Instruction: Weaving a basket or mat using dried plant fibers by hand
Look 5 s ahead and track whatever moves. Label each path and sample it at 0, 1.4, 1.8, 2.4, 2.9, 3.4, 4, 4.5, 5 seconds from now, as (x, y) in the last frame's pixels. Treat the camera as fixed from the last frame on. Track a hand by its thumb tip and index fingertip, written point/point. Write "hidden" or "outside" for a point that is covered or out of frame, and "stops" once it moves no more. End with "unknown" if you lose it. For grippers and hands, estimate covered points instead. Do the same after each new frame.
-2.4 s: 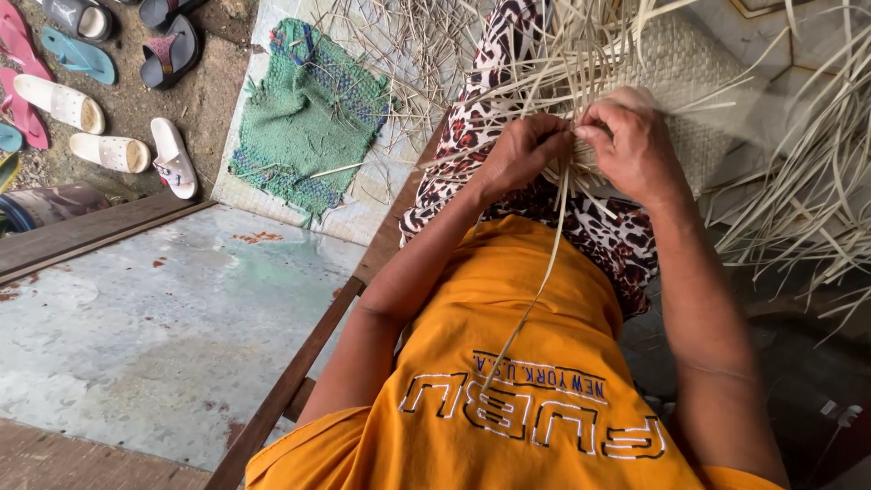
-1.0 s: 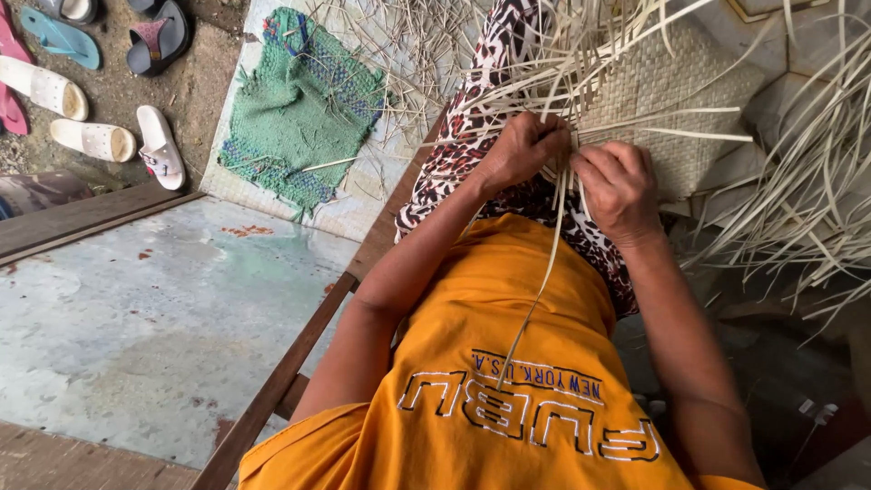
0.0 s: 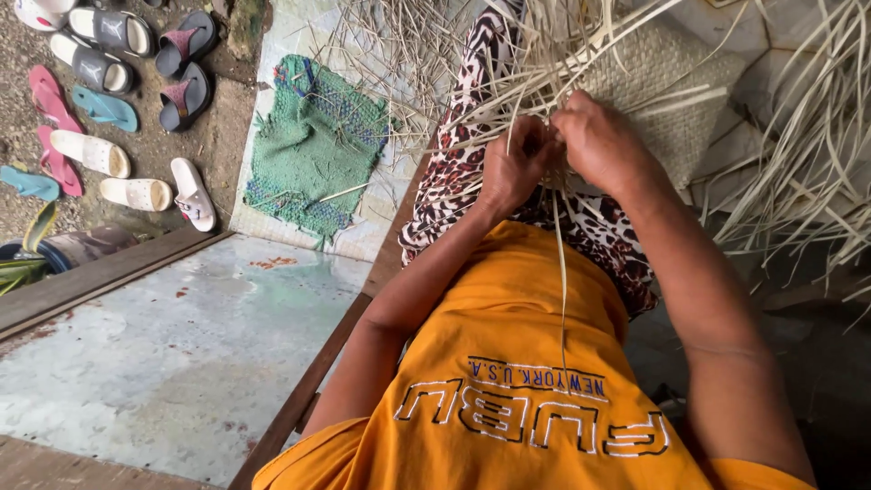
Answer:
partly woven straw basket: (642, 95) (641, 88) (636, 88) (625, 76) (613, 68) (607, 64) (611, 75) (617, 79) (616, 72)
left hand: (562, 148)/(552, 142) (549, 144)/(548, 140) (536, 146)/(544, 141) (537, 137)/(547, 136) (529, 121)/(533, 131) (530, 125)/(537, 133) (538, 154)/(545, 147) (541, 149)/(545, 138) (540, 143)/(545, 148)
right hand: (564, 137)/(566, 145) (549, 152)/(552, 142) (553, 170)/(559, 166) (545, 120)/(540, 108) (554, 116)/(547, 115) (529, 115)/(529, 102) (552, 135)/(558, 140) (565, 143)/(574, 145) (596, 113)/(607, 129)

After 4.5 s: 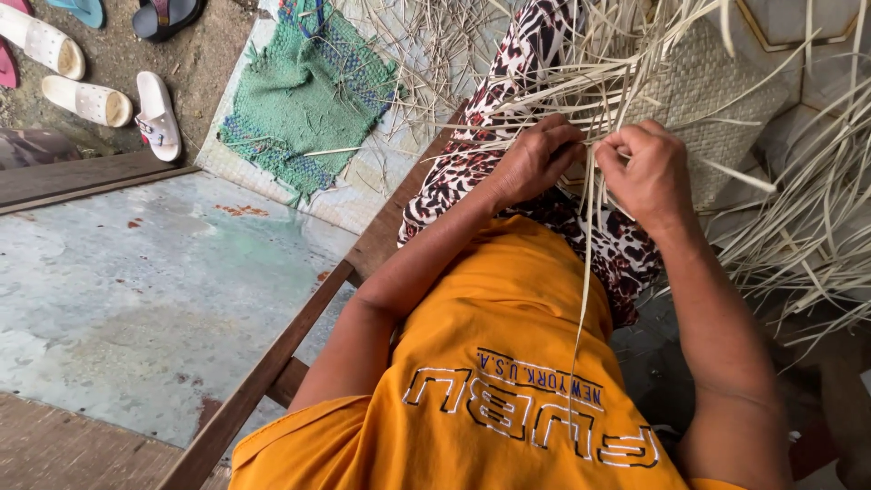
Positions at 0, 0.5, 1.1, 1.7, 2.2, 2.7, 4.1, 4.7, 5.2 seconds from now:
partly woven straw basket: (674, 95) (675, 88) (685, 89) (688, 91) (686, 97) (690, 96) (688, 101) (689, 104) (692, 108)
left hand: (582, 149)/(587, 139) (585, 142)/(586, 149) (594, 138)/(595, 142) (597, 136)/(598, 143) (591, 129)/(595, 143) (592, 123)/(595, 143) (590, 143)/(588, 156) (592, 144)/(591, 154) (598, 145)/(587, 166)
right hand: (602, 148)/(610, 152) (639, 124)/(647, 143) (604, 139)/(601, 135) (600, 135)/(611, 134) (597, 138)/(596, 141) (601, 137)/(603, 135) (599, 124)/(608, 126) (596, 154)/(603, 135) (593, 145)/(611, 139)

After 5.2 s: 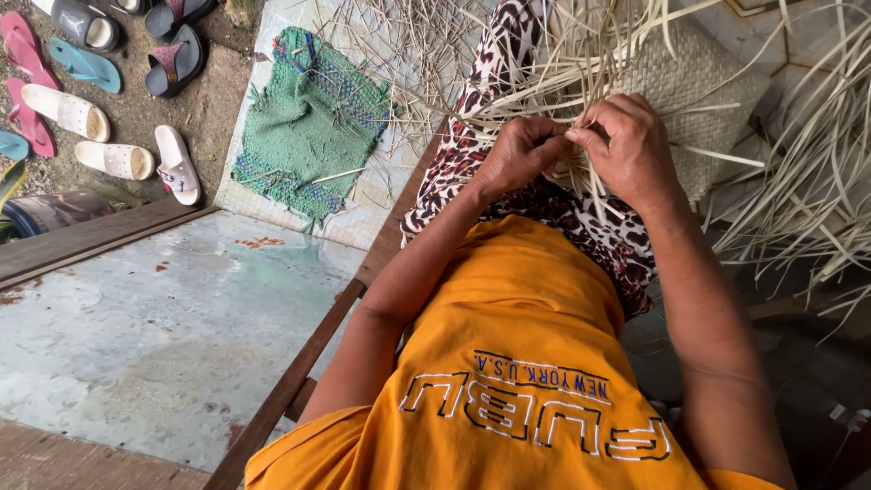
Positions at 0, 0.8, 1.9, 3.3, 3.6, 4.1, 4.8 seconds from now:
partly woven straw basket: (659, 87) (651, 91) (668, 94) (663, 96) (663, 85) (667, 90) (688, 79)
left hand: (570, 136)/(563, 159) (566, 131)/(571, 145) (584, 137)/(577, 146) (570, 131)/(567, 137) (577, 140)/(572, 141) (569, 140)/(576, 137) (585, 124)/(582, 133)
right hand: (569, 137)/(585, 128) (576, 154)/(572, 155) (585, 127)/(588, 127) (587, 148)/(576, 150) (592, 128)/(596, 139) (591, 138)/(601, 143) (608, 111)/(615, 116)

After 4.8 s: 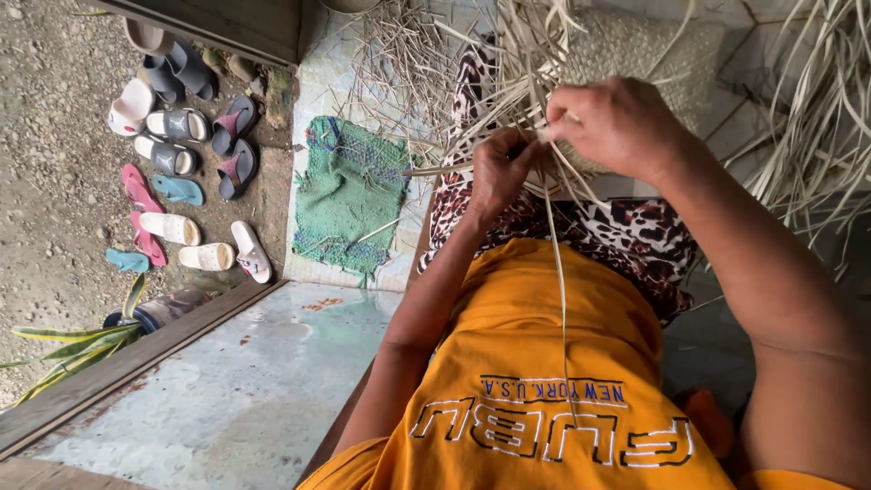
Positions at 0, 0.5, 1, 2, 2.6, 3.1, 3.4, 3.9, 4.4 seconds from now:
partly woven straw basket: (621, 79) (627, 86) (635, 84) (610, 89) (600, 88) (599, 87) (606, 87) (600, 105) (604, 94)
left hand: (542, 143)/(541, 151) (552, 144)/(547, 151) (545, 150)/(542, 159) (529, 162)/(534, 160) (522, 161)/(524, 165) (521, 157)/(525, 159) (520, 155)/(524, 159) (522, 153)/(524, 163) (524, 151)/(530, 156)
right hand: (552, 127)/(561, 130) (545, 143)/(551, 132) (563, 132)/(550, 133) (534, 150)/(537, 171) (534, 130)/(527, 132) (520, 146)/(545, 146) (549, 133)/(563, 136) (664, 46)/(686, 32) (561, 171)/(536, 141)

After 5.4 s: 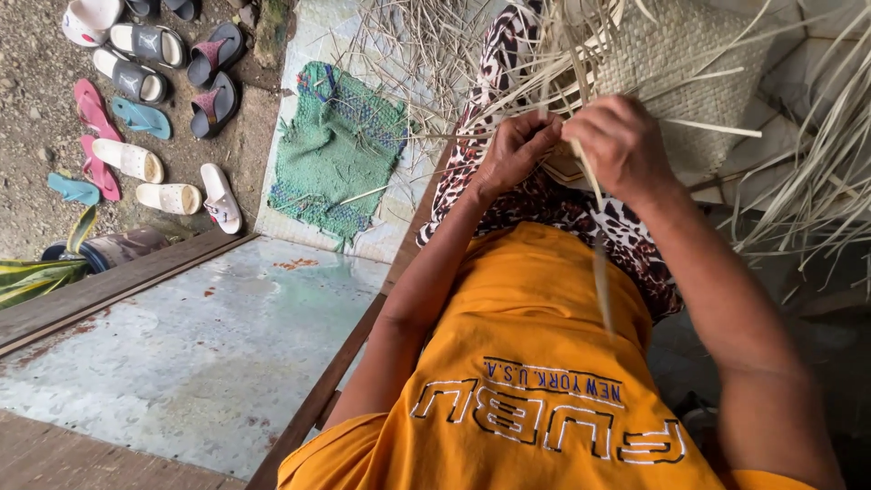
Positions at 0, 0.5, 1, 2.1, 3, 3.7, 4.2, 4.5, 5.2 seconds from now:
partly woven straw basket: (656, 82) (657, 78) (662, 84) (652, 87) (660, 93) (663, 102) (655, 110) (662, 102) (667, 110)
left hand: (559, 128)/(564, 136) (568, 136)/(568, 139) (567, 133)/(572, 144) (569, 133)/(573, 136) (579, 145)/(580, 152) (581, 147)/(580, 159) (584, 144)/(585, 149) (583, 152)/(580, 160) (583, 159)/(590, 152)
right hand: (561, 131)/(569, 127) (567, 114)/(580, 120) (573, 131)/(577, 114) (585, 142)/(580, 148) (586, 128)/(591, 131) (587, 146)/(595, 131) (605, 156)/(594, 161) (606, 149)/(592, 142) (590, 153)/(602, 146)

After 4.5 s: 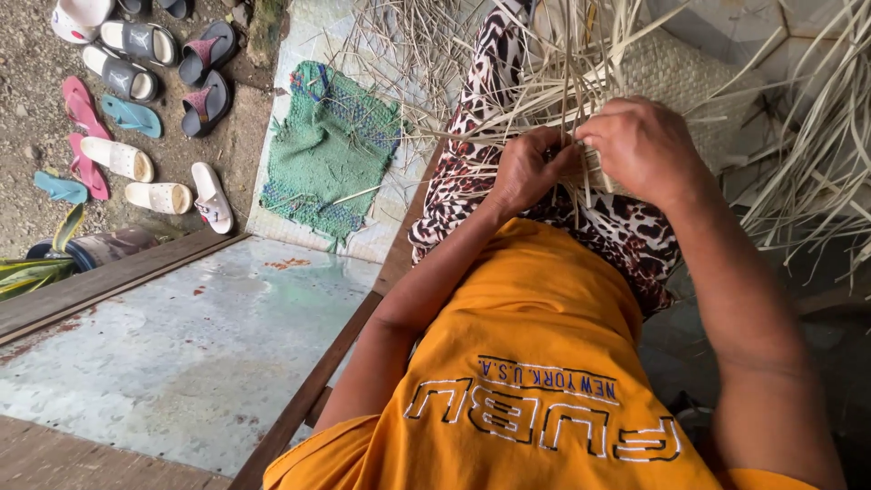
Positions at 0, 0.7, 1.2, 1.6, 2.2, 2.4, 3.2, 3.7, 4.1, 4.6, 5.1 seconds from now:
partly woven straw basket: (648, 98) (653, 106) (652, 97) (655, 94) (652, 94) (647, 94) (646, 99) (639, 102) (631, 112) (637, 94) (636, 96)
left hand: (572, 148)/(569, 156) (571, 155)/(578, 148) (572, 141)/(569, 153) (568, 137)/(566, 148) (540, 154)/(540, 129) (547, 115)/(541, 100) (547, 145)/(554, 142) (549, 150)/(561, 143) (545, 145)/(546, 159) (553, 144)/(551, 151) (550, 145)/(552, 145)
right hand: (594, 144)/(580, 138) (579, 149)/(590, 142) (584, 131)/(591, 143) (560, 155)/(556, 172) (576, 138)/(570, 137) (568, 143)/(566, 138) (565, 134)/(563, 137) (567, 138)/(570, 151) (602, 92)/(591, 102) (570, 116)/(554, 114) (563, 123)/(568, 126)

